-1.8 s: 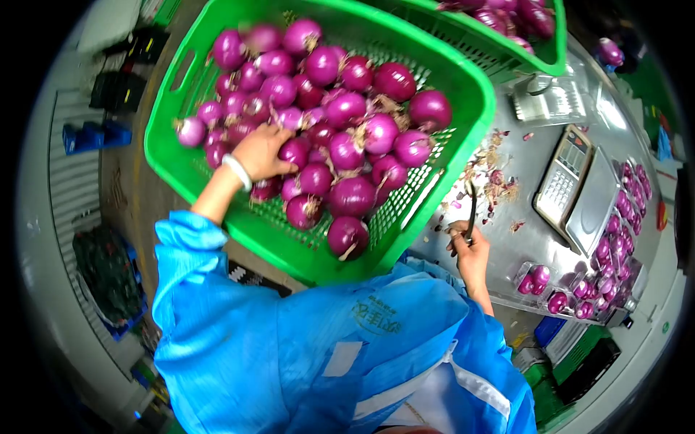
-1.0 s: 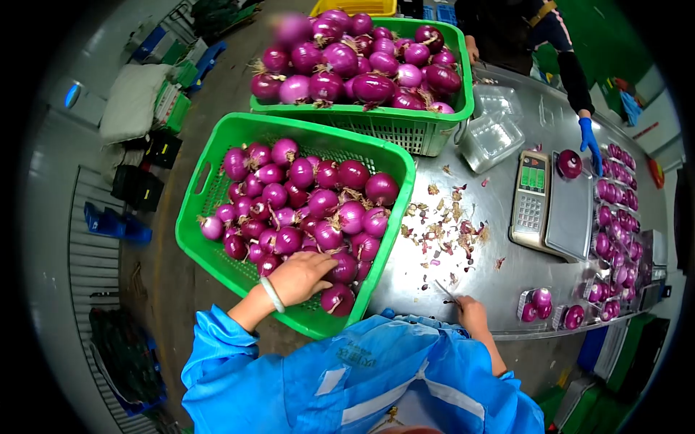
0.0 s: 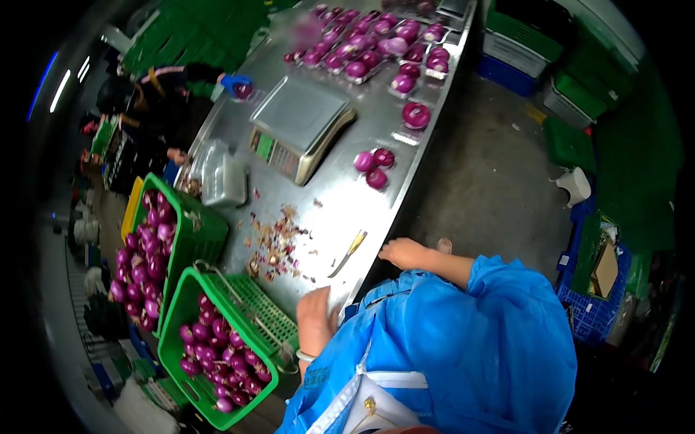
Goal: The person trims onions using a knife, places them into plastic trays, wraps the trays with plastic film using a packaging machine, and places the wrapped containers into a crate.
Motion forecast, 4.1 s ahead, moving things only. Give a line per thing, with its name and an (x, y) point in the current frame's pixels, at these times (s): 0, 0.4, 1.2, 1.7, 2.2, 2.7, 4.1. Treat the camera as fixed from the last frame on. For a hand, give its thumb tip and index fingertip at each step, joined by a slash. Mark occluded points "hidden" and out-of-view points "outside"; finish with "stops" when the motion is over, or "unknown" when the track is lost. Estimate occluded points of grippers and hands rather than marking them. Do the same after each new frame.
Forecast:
left hand: (335, 308)/(327, 289) (463, 203)/(450, 181) (545, 112)/(548, 123) (516, 66)/(517, 70) (488, 57)/(487, 59) (478, 55)/(474, 54) (445, 47)/(443, 51)
right hand: (391, 260)/(386, 258) (477, 199)/(473, 190) (535, 204)/(534, 204) (532, 104)/(531, 103) (533, 85)/(532, 85) (533, 95)/(531, 95) (530, 102)/(529, 102)

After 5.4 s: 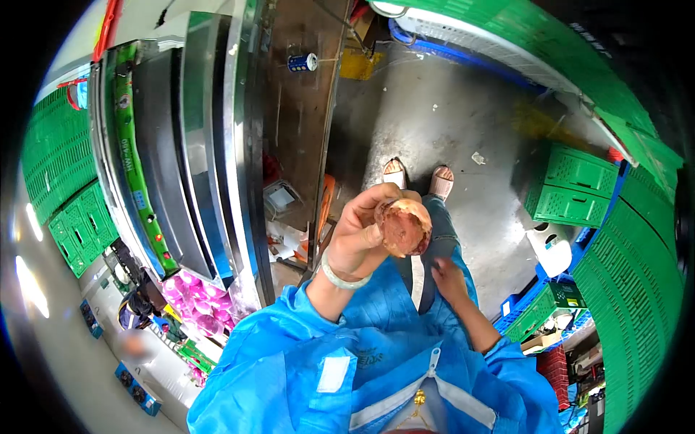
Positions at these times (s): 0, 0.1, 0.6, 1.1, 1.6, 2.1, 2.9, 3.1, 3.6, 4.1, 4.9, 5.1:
snack in a brown wrapper: (403, 226) (406, 241) outside hidden hidden hidden hidden hidden hidden hidden hidden (372, 140)
left hand: (367, 239)/(400, 194) (370, 264)/(405, 203) outside unknown
right hand: (435, 268)/(436, 262) (434, 258)/(437, 241) outside unknown

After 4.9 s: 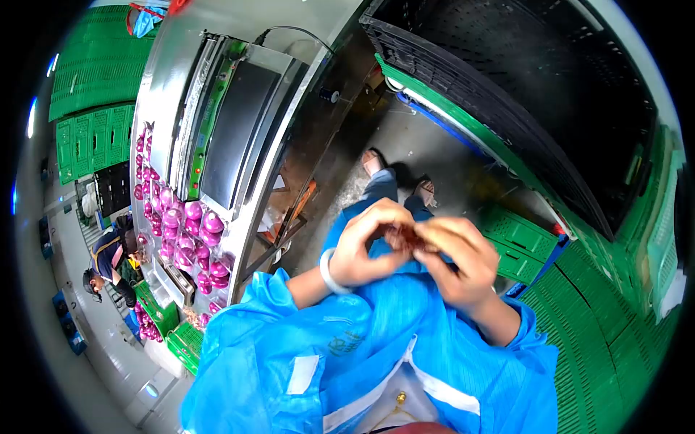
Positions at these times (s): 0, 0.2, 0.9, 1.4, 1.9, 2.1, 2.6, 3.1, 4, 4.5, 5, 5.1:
snack in a brown wrapper: (402, 235) (353, 161) hidden hidden hidden hidden hidden hidden hidden hidden hidden hidden
clear tray with two red onions: (212, 229) (212, 229) (212, 229) (212, 229) (223, 226) (221, 228) (164, 223) (162, 113) (109, 134) (167, 115) (159, 134) (191, 144)
left hand: (405, 249)/(411, 223) (352, 164)/(354, 159) (329, 157)/(327, 154) (222, 246)/(225, 243) (230, 247)/(225, 245) (233, 249)/(226, 248) (169, 251)/(163, 244) (159, 144)/(156, 145) (101, 188)/(105, 186) (142, 124)/(153, 125) (134, 151)/(150, 163) (163, 156)/(186, 165)
right hand: (417, 252)/(425, 222) (414, 210)/(418, 182) (357, 183)/(350, 170) (292, 175)/(284, 164) (276, 142)/(266, 137) (273, 122)/(266, 118) (162, 184)/(156, 181) (167, 91)/(161, 82) (117, 62)/(119, 66) (151, 97)/(164, 91) (136, 111)/(160, 109) (161, 118)/(186, 114)

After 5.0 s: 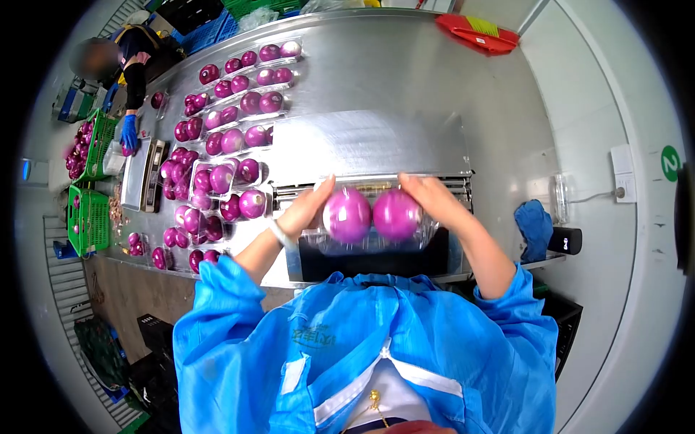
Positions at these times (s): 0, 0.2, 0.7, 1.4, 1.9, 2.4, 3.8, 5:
clear tray with two red onions: (372, 215) (374, 257) (376, 257) (400, 316) (457, 390) (537, 343) hidden hidden
clear tray with two red onions: (213, 179) (213, 179) (213, 179) (213, 179) hidden hidden (200, 189) (366, 154)
left hand: (330, 174)/(327, 213) (343, 225)/(340, 246) (328, 250)/(321, 247) (407, 283)/(415, 271) (483, 398)/(496, 390) (506, 346)/(522, 331) (199, 196)/(189, 185) (327, 167)/(323, 152)
right hand: (400, 178)/(402, 200) (401, 227)/(401, 233) (429, 251)/(431, 246) (399, 310)/(399, 300) (484, 407)/(501, 380) (552, 356)/(547, 344) (263, 247)/(264, 229) (399, 160)/(397, 141)

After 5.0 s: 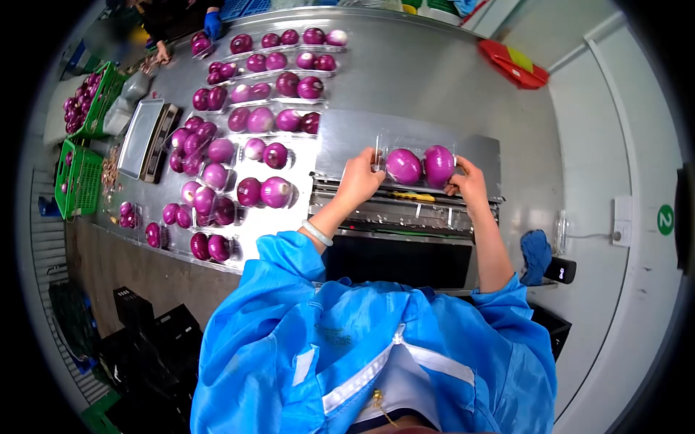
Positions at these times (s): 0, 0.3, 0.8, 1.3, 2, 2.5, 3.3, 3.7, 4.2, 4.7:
clear tray with two red onions: (420, 166) (430, 168) (430, 168) (430, 168) (415, 265) (412, 267) (427, 365) (487, 399) (510, 355) (502, 338)
left hand: (380, 171)/(376, 154) (362, 183)/(353, 171) (365, 190)/(357, 202) (394, 124)/(390, 131) (396, 233)/(382, 248) (364, 245)/(356, 245) (448, 328)/(455, 318) (501, 389)/(495, 386) (488, 315)/(489, 313) (417, 273)/(419, 269)
right hand: (450, 178)/(447, 159) (483, 205)/(489, 192) (512, 219)/(507, 224) (450, 134)/(446, 144) (449, 240)/(443, 243) (464, 268)/(464, 264) (441, 354)/(429, 347) (503, 403)/(515, 380) (519, 366)/(514, 356) (504, 344)/(499, 343)

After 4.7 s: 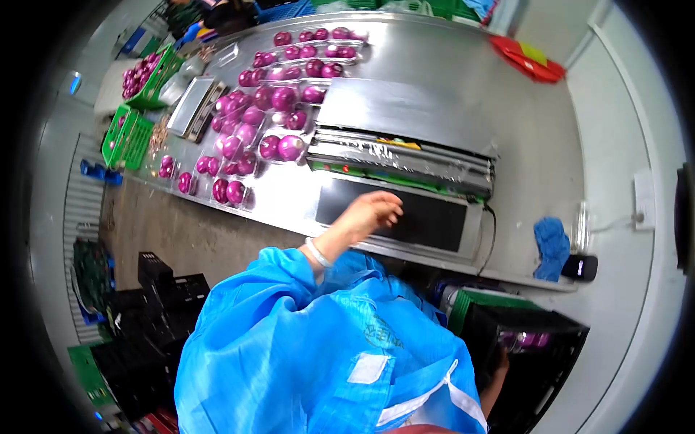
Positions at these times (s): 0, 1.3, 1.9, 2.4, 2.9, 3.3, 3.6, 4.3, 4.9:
clear tray with two red onions: (274, 98) (281, 96) (411, 116) (410, 116) (410, 116) (409, 123) (407, 140) (394, 210) (402, 254)
left hand: (391, 203)/(395, 201) (255, 74)/(264, 84) (367, 95)/(376, 105) (350, 134)/(342, 141) (376, 61)/(379, 69) (392, 85)/(391, 101) (377, 91)/(384, 125) (348, 181)/(341, 180) (408, 217)/(417, 208)
right hand: (510, 347)/(504, 348) (296, 93)/(304, 82) (449, 133)/(451, 116) (456, 162)/(460, 169) (450, 79)/(449, 85) (431, 96)/(432, 110) (438, 103)/(434, 126) (441, 214)/(445, 210) (431, 257)/(431, 251)

